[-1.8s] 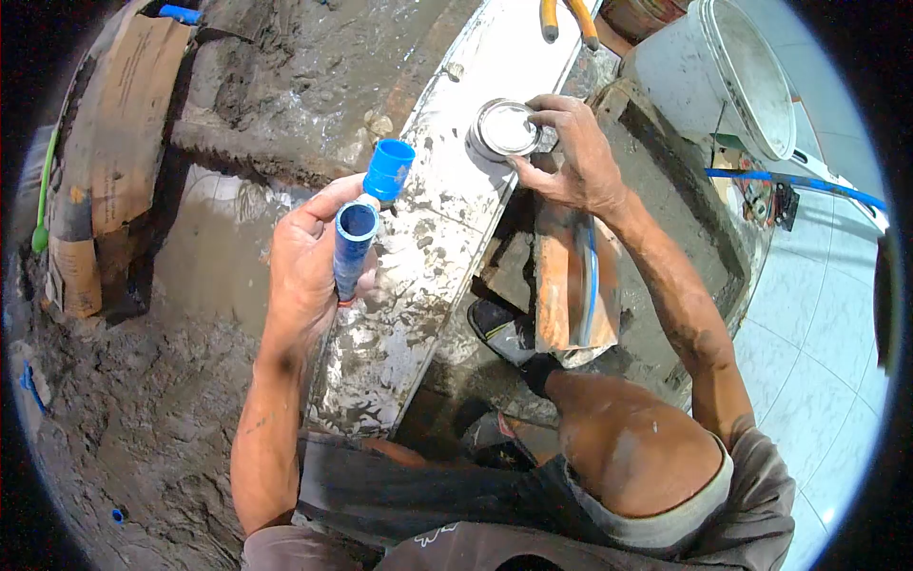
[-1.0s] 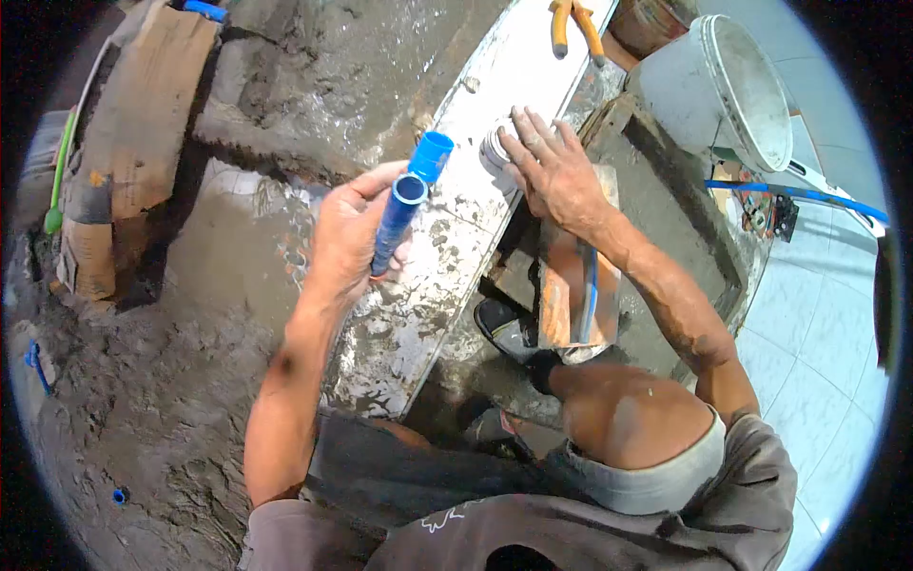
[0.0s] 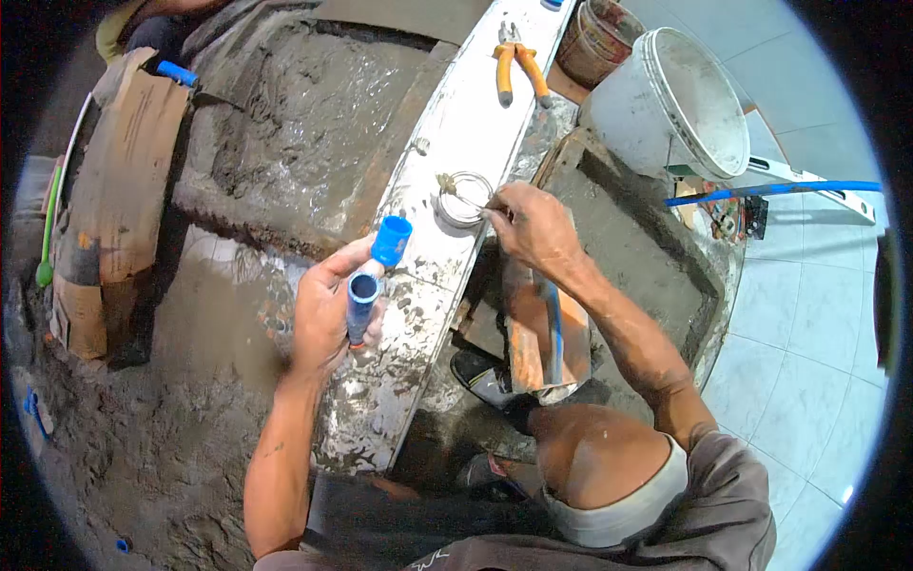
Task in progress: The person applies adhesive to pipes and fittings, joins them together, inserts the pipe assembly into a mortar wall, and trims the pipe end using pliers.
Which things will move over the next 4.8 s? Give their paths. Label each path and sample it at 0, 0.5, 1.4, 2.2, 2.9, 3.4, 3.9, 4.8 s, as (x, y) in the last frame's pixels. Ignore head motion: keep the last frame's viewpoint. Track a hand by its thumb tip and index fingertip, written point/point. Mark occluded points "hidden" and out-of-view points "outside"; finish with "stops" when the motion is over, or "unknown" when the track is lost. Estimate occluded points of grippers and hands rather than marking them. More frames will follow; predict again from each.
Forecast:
blue pipe with orange threaded end: (359, 310) (335, 320) (264, 297) (297, 302) (210, 360) (211, 378) (224, 388) (166, 400)
blue pipe coupling: (391, 241) (363, 246) (278, 229) (304, 203) (217, 287) (232, 339) (277, 357) (216, 374)
small metal adhesive can: (464, 201) (462, 196) (528, 9) stops
glue applicator swab: (451, 187) (445, 191) hidden outside stops
left hand: (371, 260)/(384, 245) (348, 266)/(361, 250) (270, 251)/(274, 237) (280, 243)/(310, 221) (178, 346)/(226, 347) (200, 362)/(227, 372) (214, 345)/(235, 361) (133, 379)/(145, 356)
right hand: (489, 217)/(502, 210) (459, 231)/(471, 196) outside/(541, 0) (313, 246)/(298, 202) (256, 319)/(211, 251) (269, 342)/(206, 306) (311, 369)/(254, 346) (244, 389)/(196, 357)

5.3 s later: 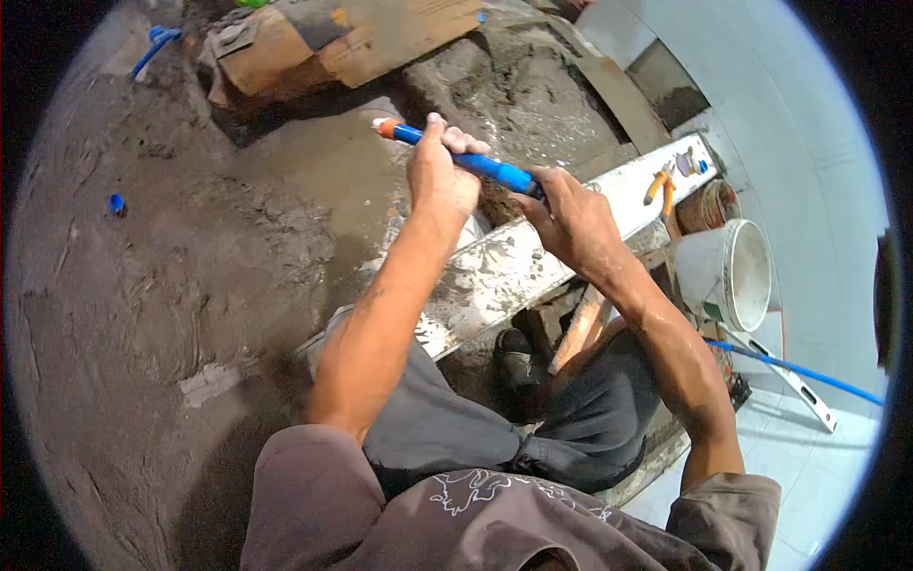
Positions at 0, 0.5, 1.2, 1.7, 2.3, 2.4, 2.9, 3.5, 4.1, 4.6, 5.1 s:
blue pipe with orange threaded end: (442, 147) (406, 140) (394, 139) (402, 144) (197, 144) (187, 142) (152, 155) (154, 149) stops
blue pipe coupling: (516, 180) (487, 178) (476, 177) (477, 180) (280, 90) (267, 88) (215, 95) (215, 91) hidden hidden (208, 88)
left hand: (429, 109)/(438, 128) (396, 105)/(406, 134) (386, 106)/(391, 130) (378, 106)/(393, 132) (186, 135)/(202, 118) (181, 133)/(195, 118) (150, 145)/(161, 132) (145, 146)/(152, 143) unknown
right hand: (518, 205)/(531, 174) (486, 201)/(507, 183) (471, 198)/(498, 187) (471, 210)/(487, 172) (269, 99)/(275, 87) (258, 99)/(264, 88) (204, 109)/(210, 102) (201, 87)/(212, 76) unknown

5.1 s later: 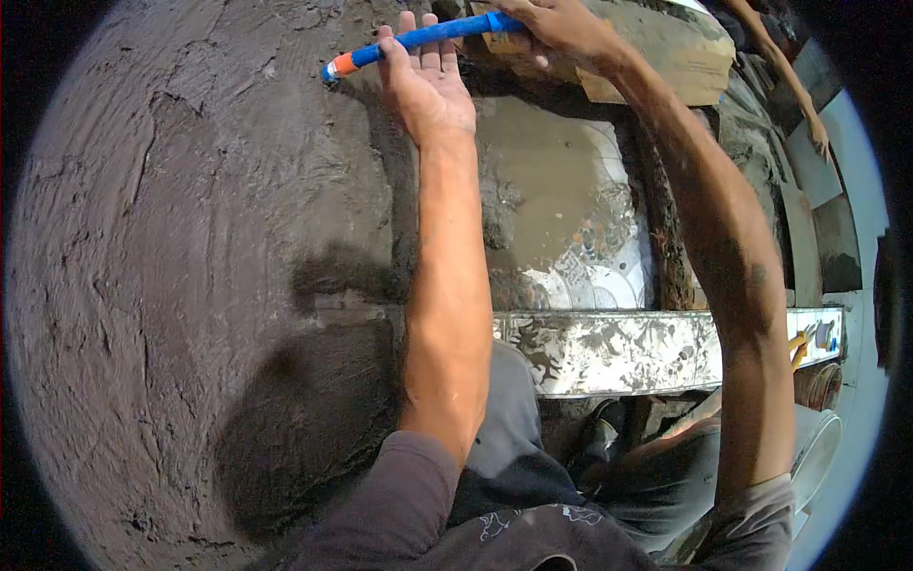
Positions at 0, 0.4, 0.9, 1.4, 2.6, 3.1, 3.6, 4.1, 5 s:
blue pipe with orange threaded end: (407, 39) (404, 40) (403, 40) (402, 42) (416, 65) (411, 58) (414, 71) (413, 69) (395, 70)
blue pipe coupling: (504, 21) (500, 18) (499, 21) hidden hidden (522, 57) (520, 64) (519, 64) hidden
left hand: (378, 44)/(383, 27) (364, 47)/(387, 33) (366, 38)/(383, 26) (353, 44)/(371, 29) (833, 426)/(822, 398) (837, 388)/(826, 380) (832, 352)/(821, 353) (822, 322)/(831, 300) (758, 276)/(730, 275)
right hand: (496, 19)/(493, 17) outside/(476, 24) (474, 3)/(489, 21) (471, 20)/(502, 13) (425, 53)/(442, 60) (435, 51)/(423, 22) (394, 73)/(400, 58) (397, 65)/(404, 46) (401, 80)/(413, 68)

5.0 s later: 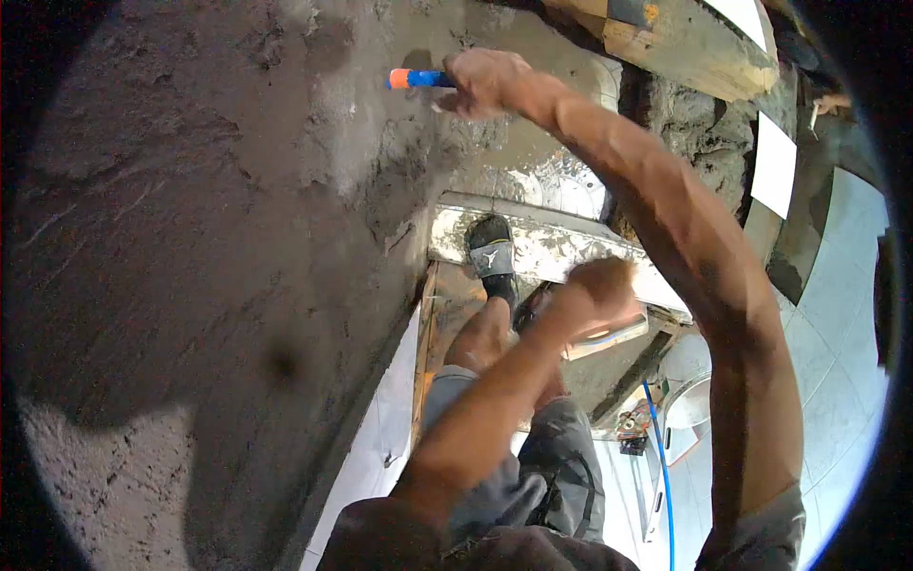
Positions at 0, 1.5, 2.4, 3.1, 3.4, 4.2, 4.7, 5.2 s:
left hand: (623, 296)/(615, 283) (437, 73)/(446, 71) (459, 64)/(478, 67) (399, 74)/(452, 66) (389, 103)/(442, 90) (638, 296)/(634, 289) (690, 453)/(690, 430) (642, 392)/(647, 368)
right hand: (454, 107)/(462, 88) (499, 103)/(497, 95) (531, 108)/(533, 90) (598, 123)/(612, 103) (574, 294)/(580, 281) (618, 369)/(592, 358) (688, 464)/(658, 457) (705, 301)/(708, 308)

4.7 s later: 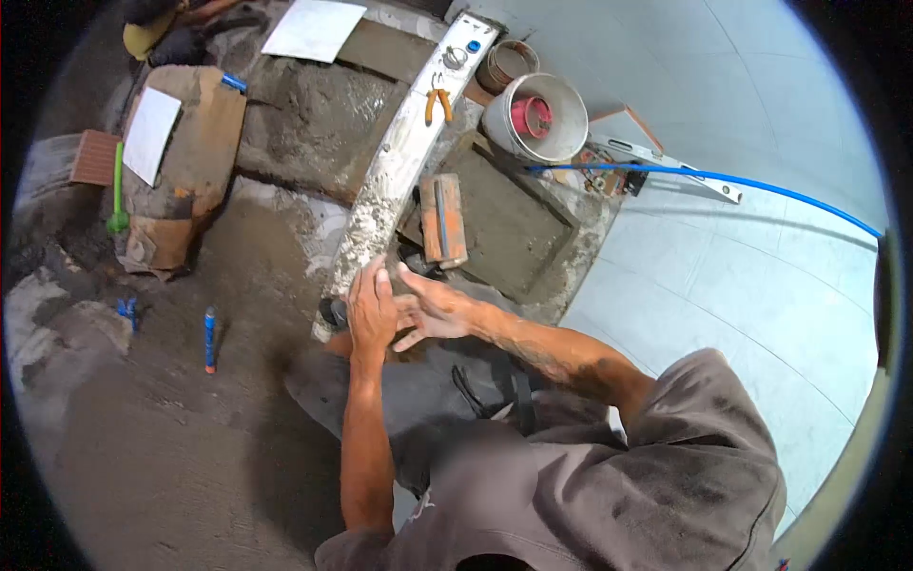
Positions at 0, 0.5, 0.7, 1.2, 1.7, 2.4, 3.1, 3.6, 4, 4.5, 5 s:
orange-handled pliers: (437, 98) (437, 99) (440, 95) (413, 131) (258, 355) (235, 348) (231, 350) (231, 355) (230, 358) (229, 364) (227, 371)
left hand: (379, 273)/(379, 257) (377, 275)/(365, 265) (365, 295)/(352, 282) (316, 294)/(310, 297) (266, 345)/(261, 346) (243, 351)/(239, 358) (242, 351)/(235, 365) (241, 357)/(232, 365) (242, 361)/(229, 369) (237, 368)/(217, 373) (232, 377)/(216, 375)
right hand: (399, 268)/(376, 306) (427, 114)/(440, 107) (429, 102)/(437, 92) (416, 144)/(418, 145) (289, 369)/(277, 362) (267, 350)/(251, 347) (256, 351)/(245, 349) (258, 354)/(245, 354) (249, 362)/(231, 341) (249, 372)/(241, 352) (249, 383)/(239, 363)

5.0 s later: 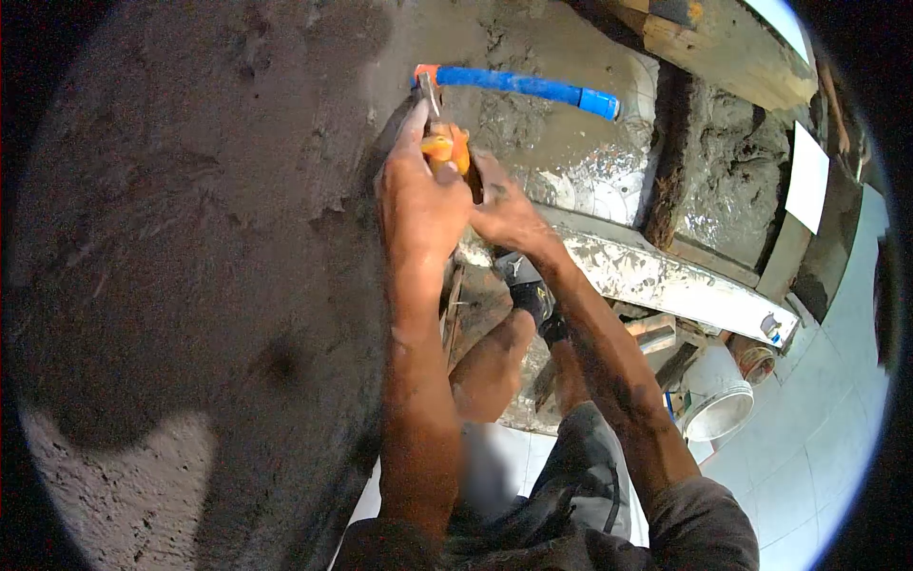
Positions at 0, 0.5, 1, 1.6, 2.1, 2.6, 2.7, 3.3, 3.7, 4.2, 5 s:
orange-handled pliers: (444, 137) (436, 125) (434, 124) (421, 132) (415, 127) (413, 123) (412, 122) (406, 111) (425, 133) (457, 141) (459, 110)
left hand: (440, 160)/(423, 106) (435, 150)/(424, 108) (437, 134)/(425, 108) (627, 219)/(605, 192) (590, 410)/(582, 401) (625, 379)/(619, 370) (631, 378)/(625, 368) (630, 374)/(625, 361) (489, 345)/(482, 328) (488, 226)/(460, 205) (494, 178)/(477, 146)
right hand: (435, 206)/(456, 152) (410, 188)/(434, 131) (395, 184)/(425, 138) (398, 155)/(420, 148) (384, 135)/(399, 157) (385, 128)/(397, 163) (384, 123)/(392, 158) (383, 109)/(393, 152) (391, 147)/(414, 149) (448, 201)/(458, 126) (453, 127)/(455, 74)

